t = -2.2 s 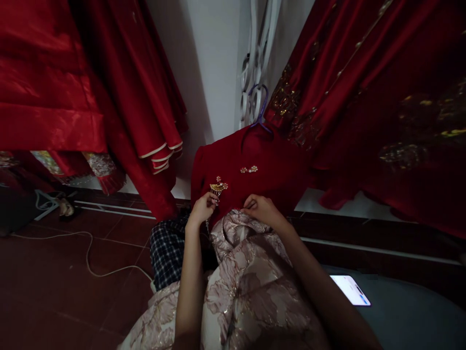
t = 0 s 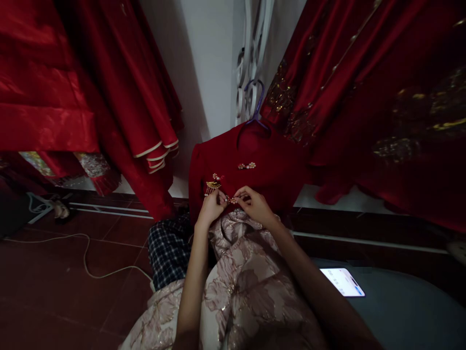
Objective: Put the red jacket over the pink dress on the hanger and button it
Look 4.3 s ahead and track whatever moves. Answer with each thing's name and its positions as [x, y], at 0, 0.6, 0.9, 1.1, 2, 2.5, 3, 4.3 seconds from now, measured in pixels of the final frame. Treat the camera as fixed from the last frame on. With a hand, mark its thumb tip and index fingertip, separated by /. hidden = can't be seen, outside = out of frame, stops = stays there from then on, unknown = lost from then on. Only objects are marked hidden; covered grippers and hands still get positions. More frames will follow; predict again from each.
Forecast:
left hand: [227, 203]/[226, 200] [230, 207]/[229, 205] [229, 206]/[229, 204] [229, 206]/[228, 204] [223, 209]/[221, 202] [229, 208]/[225, 205] [229, 209]/[226, 206] [220, 184]/[222, 180]
right hand: [237, 200]/[236, 197] [236, 202]/[235, 199] [234, 203]/[233, 199] [233, 203]/[233, 199] [241, 197]/[241, 196] [247, 198]/[246, 196] [235, 210]/[234, 204] [243, 212]/[245, 211]

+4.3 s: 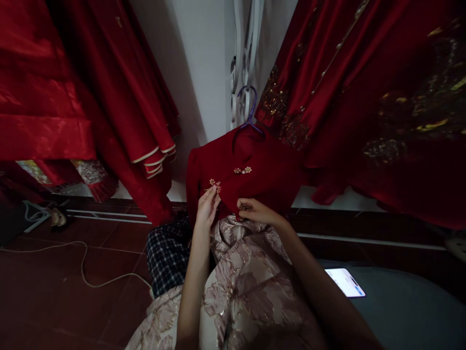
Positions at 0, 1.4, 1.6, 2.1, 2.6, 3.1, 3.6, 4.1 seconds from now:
red jacket with gold clasps: [242, 181] [245, 179] [245, 179] [247, 153] [193, 197] [202, 216] stops
pink floral dress: [243, 284] [243, 284] [243, 284] [243, 284] [244, 259] [245, 261] [246, 259] [244, 263]
left hand: [216, 188]/[219, 184] [248, 170]/[252, 169] [240, 164]/[239, 158] [196, 155]/[195, 141] [190, 189]/[195, 186] [209, 152]/[209, 149] [194, 159]/[194, 163] [202, 189]/[199, 195]
right hand: [240, 215]/[242, 213] [264, 167]/[261, 165] [254, 149]/[254, 142] [272, 150]/[282, 155] [290, 159]/[292, 161] [296, 152]/[293, 151] [315, 155]/[312, 154] [305, 178]/[305, 180]

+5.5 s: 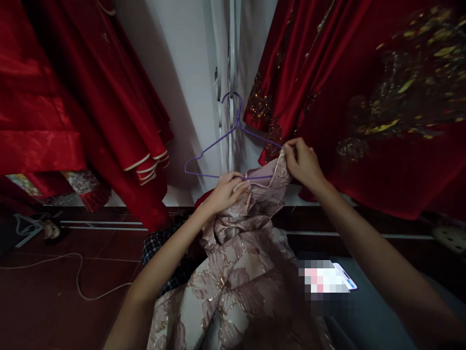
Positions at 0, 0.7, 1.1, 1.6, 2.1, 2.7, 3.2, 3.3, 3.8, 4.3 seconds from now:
red jacket with gold clasps: [201, 201] [201, 201] [201, 201] [201, 201] [196, 222] [183, 208] [181, 186] [190, 192] [197, 190] [196, 187]
pink floral dress: [240, 262] [234, 260] [235, 261] [232, 261] [231, 258] [232, 260] [231, 259] [230, 261] [230, 269] [230, 269]
left hand: [245, 186]/[245, 186] [179, 180]/[181, 180] [175, 181]/[178, 181] [197, 157]/[200, 160] [200, 222]/[197, 221] [180, 200]/[177, 185] [192, 142]/[190, 144] [208, 135]/[208, 134] [214, 144]/[210, 151] [203, 147]/[204, 153]
right hand: [286, 147]/[283, 146] [284, 144]/[284, 150] [284, 143]/[285, 150] [282, 145]/[282, 152] [280, 146]/[281, 153] [279, 146]/[280, 153] [277, 148]/[278, 155] [276, 151]/[277, 157] [236, 161]/[238, 169] [227, 169]/[226, 176]

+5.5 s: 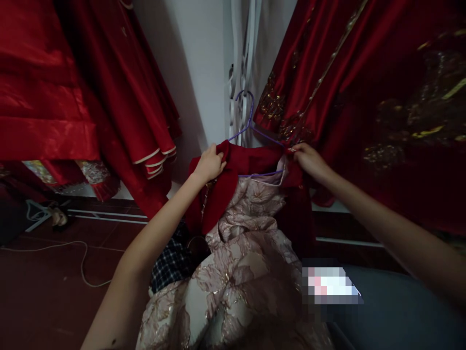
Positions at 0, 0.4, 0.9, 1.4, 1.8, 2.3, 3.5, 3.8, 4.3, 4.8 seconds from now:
red jacket with gold clasps: [237, 170] [235, 170] [243, 173] [243, 174] [243, 173] [243, 172] [241, 180] [244, 180] [243, 177] [242, 173]
left hand: [225, 162]/[221, 158] [221, 157]/[217, 155] [236, 183]/[238, 176] [235, 183]/[235, 181] [237, 186]/[239, 183] [240, 185]/[240, 182] [232, 199]/[237, 184] [240, 182]/[240, 187] [248, 193]/[246, 184] [249, 201]/[251, 189]
right hand: [291, 160]/[289, 154] [262, 181]/[261, 164] [245, 187]/[241, 175] [243, 182]/[242, 176] [244, 181]/[243, 176] [245, 182]/[242, 174] [258, 198]/[258, 196] [258, 202]/[260, 196] [268, 193]/[264, 189] [289, 167]/[284, 167]

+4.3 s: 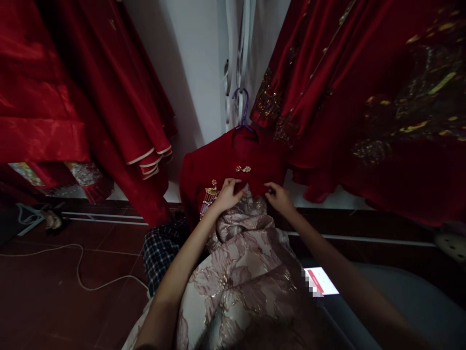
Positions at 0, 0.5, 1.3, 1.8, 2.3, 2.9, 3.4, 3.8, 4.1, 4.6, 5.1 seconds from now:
left hand: [245, 193]/[243, 183] [247, 201]/[249, 188] [232, 194]/[233, 189] [239, 202]/[240, 194] [229, 193]/[227, 191] [221, 191]/[221, 192] [210, 192]/[208, 188] [211, 191]/[210, 186] [214, 189]/[212, 184] [213, 186]/[213, 184] [210, 197]/[209, 191]
right hand: [266, 192]/[262, 188] [287, 165]/[282, 165] [245, 208]/[246, 199] [246, 202]/[251, 192] [242, 200]/[248, 194] [226, 196]/[229, 190] [222, 194]/[228, 188] [219, 187]/[223, 182] [217, 186]/[221, 182] [218, 185]/[220, 182] [227, 193]/[228, 193]

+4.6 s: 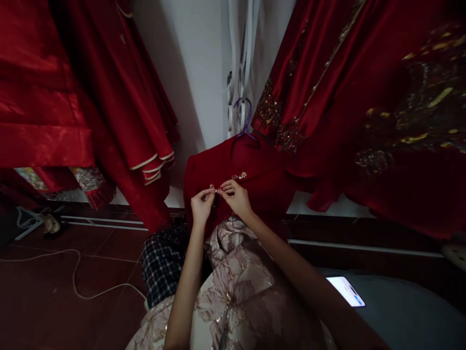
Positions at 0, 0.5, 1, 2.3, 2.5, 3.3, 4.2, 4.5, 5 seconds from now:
left hand: [216, 193]/[215, 191] [212, 204]/[211, 197] [216, 217]/[218, 213] [223, 218]/[222, 217] [223, 217]/[223, 217] [226, 218]/[226, 217] [218, 215]/[217, 216] [222, 216]/[220, 216] [227, 219]/[224, 215]
right hand: [221, 192]/[223, 189] [230, 200]/[230, 200] [239, 223]/[241, 217] [230, 214]/[230, 210] [231, 213]/[230, 210] [231, 213]/[229, 209] [244, 200]/[245, 198] [244, 200]/[244, 198] [234, 219]/[233, 213]

